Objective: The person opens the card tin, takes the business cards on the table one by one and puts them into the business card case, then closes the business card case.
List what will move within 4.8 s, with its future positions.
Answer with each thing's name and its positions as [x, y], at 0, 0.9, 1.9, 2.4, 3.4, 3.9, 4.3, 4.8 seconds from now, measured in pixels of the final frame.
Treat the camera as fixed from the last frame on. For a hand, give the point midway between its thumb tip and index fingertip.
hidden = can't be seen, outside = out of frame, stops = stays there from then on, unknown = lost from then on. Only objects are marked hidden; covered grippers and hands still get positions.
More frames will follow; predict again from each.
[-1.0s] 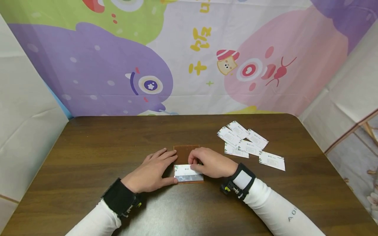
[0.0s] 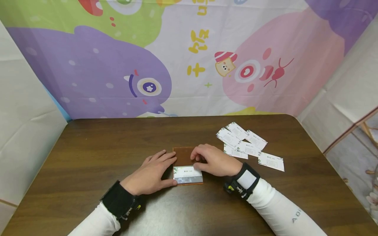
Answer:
white floral business card: [271, 161] [271, 161] [269, 160] [271, 161] [263, 165] [254, 161] [244, 157] [233, 154]
right hand: [191, 161] [219, 151] [254, 154] [264, 160] [260, 157] [253, 153] [243, 149] [233, 147]

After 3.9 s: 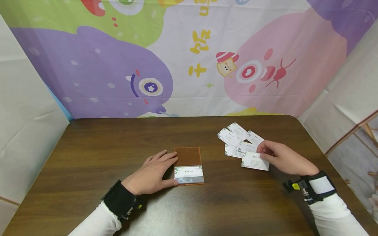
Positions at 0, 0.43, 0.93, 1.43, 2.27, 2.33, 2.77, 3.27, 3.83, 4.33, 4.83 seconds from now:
white floral business card: [256, 161] [245, 157] [234, 155] [223, 153] [207, 154] [205, 154] [195, 157] [189, 160] [188, 167] [188, 171] [189, 174]
right hand: [254, 153] [244, 150] [234, 148] [224, 145] [208, 146] [206, 146] [196, 148] [190, 151] [188, 156] [187, 162] [188, 165]

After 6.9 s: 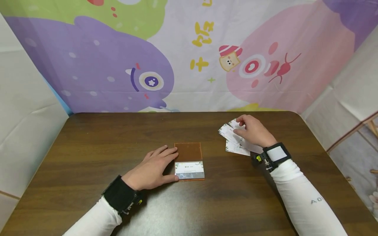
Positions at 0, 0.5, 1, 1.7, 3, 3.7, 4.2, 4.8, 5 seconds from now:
white floral business card: [237, 125] [239, 126] [239, 126] [239, 125] [228, 128] [216, 133] [206, 140] [195, 149] [192, 151]
right hand: [232, 126] [237, 126] [237, 127] [237, 126] [231, 124] [219, 129] [210, 136] [198, 142] [196, 144]

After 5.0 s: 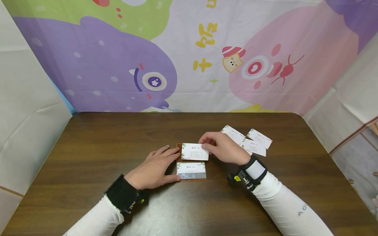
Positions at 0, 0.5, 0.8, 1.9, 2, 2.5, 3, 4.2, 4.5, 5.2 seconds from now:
white floral business card: [195, 151] [191, 157] [190, 160] [191, 169] stops
right hand: [198, 144] [194, 149] [193, 151] [194, 159] [194, 160] [194, 161] [195, 161] [218, 139] [224, 136] [233, 135]

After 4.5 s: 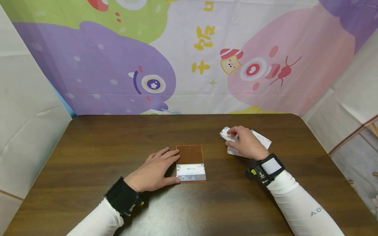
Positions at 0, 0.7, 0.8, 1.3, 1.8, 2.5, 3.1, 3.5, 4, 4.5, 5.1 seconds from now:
white floral business card: [229, 134] [232, 136] [232, 136] [231, 135] [229, 136] [225, 136] [217, 138] [210, 141] [203, 146] [196, 150] [192, 156]
right hand: [223, 138] [232, 136] [232, 136] [232, 136] [233, 133] [231, 131] [223, 133] [216, 134] [208, 138] [202, 141] [197, 146]

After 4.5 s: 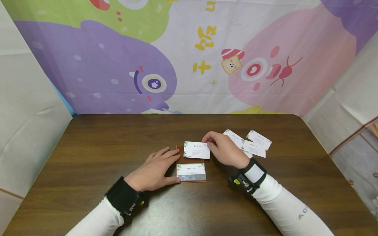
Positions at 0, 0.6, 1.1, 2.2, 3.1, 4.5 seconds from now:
white floral business card: [197, 150] [192, 156] [191, 161] [191, 169] stops
right hand: [202, 141] [197, 146] [195, 151] [196, 159] [196, 161] [216, 148]

